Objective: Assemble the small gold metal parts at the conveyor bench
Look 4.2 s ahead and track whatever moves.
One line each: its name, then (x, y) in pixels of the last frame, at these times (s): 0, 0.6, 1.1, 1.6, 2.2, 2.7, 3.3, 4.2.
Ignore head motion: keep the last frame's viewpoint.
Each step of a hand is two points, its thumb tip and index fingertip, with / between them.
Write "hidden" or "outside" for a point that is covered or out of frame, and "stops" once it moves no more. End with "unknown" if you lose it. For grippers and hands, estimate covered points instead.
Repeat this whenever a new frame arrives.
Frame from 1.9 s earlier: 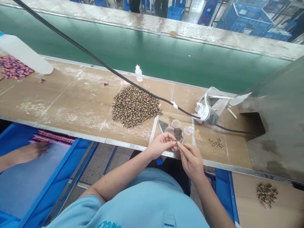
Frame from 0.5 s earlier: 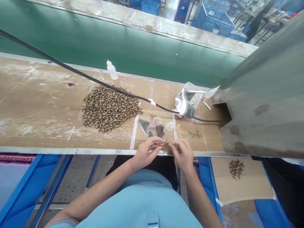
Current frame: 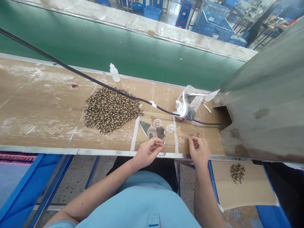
tiny gold pin: hidden (182, 135) (164, 143) stops
right hand: (191, 138)/(190, 140) (185, 137)/(183, 138) (167, 143)/(166, 144) (164, 146)/(161, 142) (165, 146)/(162, 145) stops

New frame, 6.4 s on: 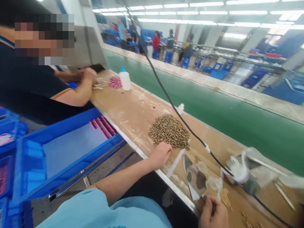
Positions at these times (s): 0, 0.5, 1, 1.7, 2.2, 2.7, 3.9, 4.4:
tiny gold pin: hidden (219, 195) (222, 187) (220, 182) (219, 181) (221, 185) (201, 187) (201, 188)
left hand: (169, 152)/(171, 154) (205, 190)/(200, 186) (203, 189)/(199, 187) (203, 189)/(198, 187) (203, 189)/(199, 187) (202, 185)/(198, 185) stops
right hand: (206, 200)/(206, 199) (222, 196)/(219, 201) (224, 189)/(222, 191) (222, 184)/(221, 188) (221, 184)/(220, 188) (223, 186)/(222, 189) (204, 189)/(201, 192) (205, 194)/(200, 190)

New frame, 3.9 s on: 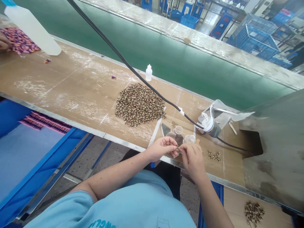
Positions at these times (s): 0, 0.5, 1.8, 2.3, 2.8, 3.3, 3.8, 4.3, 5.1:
small gold metal cap: (178, 147) (178, 148) (180, 151) (180, 153) (181, 154) (179, 152) (177, 149) (177, 151) (176, 152)
left hand: (180, 147)/(176, 146) (180, 148)/(175, 147) (183, 152)/(177, 150) (182, 153)/(176, 151) (183, 155)/(178, 153) (182, 153)/(176, 150) (179, 150)/(176, 149) (174, 155)/(177, 152) (171, 150)/(177, 153)
right hand: (182, 149)/(180, 151) (183, 152)/(179, 150) (181, 156)/(180, 153) (182, 156)/(181, 155) (183, 156)/(181, 156) (182, 155)/(184, 153) (184, 152)/(180, 150) (183, 151)/(180, 150) (179, 156)/(178, 154)

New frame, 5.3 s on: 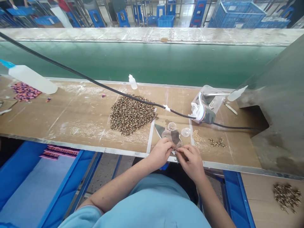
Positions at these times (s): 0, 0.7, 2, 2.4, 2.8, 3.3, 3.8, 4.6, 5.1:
small gold metal cap: (174, 149) (175, 148) (169, 145) (170, 148) (171, 148) (171, 149) (172, 149) (173, 147) (172, 146)
left hand: (170, 148)/(175, 150) (171, 148)/(174, 150) (168, 148)/(167, 146) (167, 149)/(168, 149) (167, 151)/(169, 154) (168, 153)/(170, 156) (168, 154)/(172, 154) (168, 149)/(169, 151) (171, 146)/(167, 144)
right hand: (178, 152)/(177, 151) (178, 151)/(176, 150) (179, 147)/(175, 146) (177, 150)/(171, 148) (176, 149)/(171, 148) (176, 149)/(170, 148) (179, 149)/(173, 147) (177, 147)/(174, 144) (178, 148)/(175, 143)

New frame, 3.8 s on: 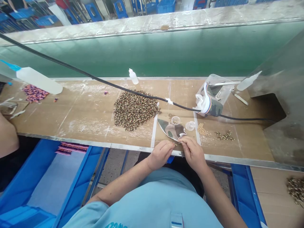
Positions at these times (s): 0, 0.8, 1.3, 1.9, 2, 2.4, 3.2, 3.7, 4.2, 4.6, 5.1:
small gold metal cap: (177, 143) (177, 141) (176, 140) (176, 143) (176, 143) (177, 144) (228, 137) (221, 145) (195, 152) (194, 152) (219, 139)
left hand: (172, 149)/(176, 148) (172, 143)/(173, 145) (175, 140)/(171, 138) (177, 142)/(173, 140) (177, 143)/(173, 141) (178, 144)/(174, 142) (180, 147)/(178, 145) (184, 150)/(184, 150) (196, 153)/(193, 154) (195, 152)/(190, 154) (184, 147)/(186, 146)
right hand: (183, 143)/(177, 142) (182, 141)/(178, 139) (182, 142)/(179, 137) (178, 145)/(178, 145) (178, 146)/(177, 145) (181, 148)/(177, 146) (230, 140)/(226, 138) (222, 146)/(218, 144) (200, 152)/(196, 155) (196, 153)/(194, 155) (220, 140)/(218, 141)

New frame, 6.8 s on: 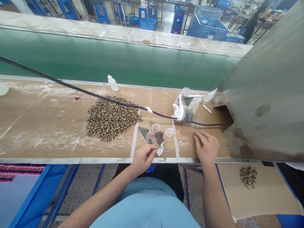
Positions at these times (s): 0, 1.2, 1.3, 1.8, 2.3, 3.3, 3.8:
left hand: (155, 150)/(159, 150) (151, 146)/(154, 143) (151, 146)/(154, 144) (151, 146)/(154, 144) (152, 146)/(154, 144) (158, 146)/(160, 147) (157, 146)/(160, 148)
right hand: (196, 137)/(195, 135) (161, 156)/(156, 152) (163, 156)/(158, 152) (162, 148)/(163, 150) (164, 148)/(164, 149) (167, 149)/(165, 149) (166, 150)/(165, 151)

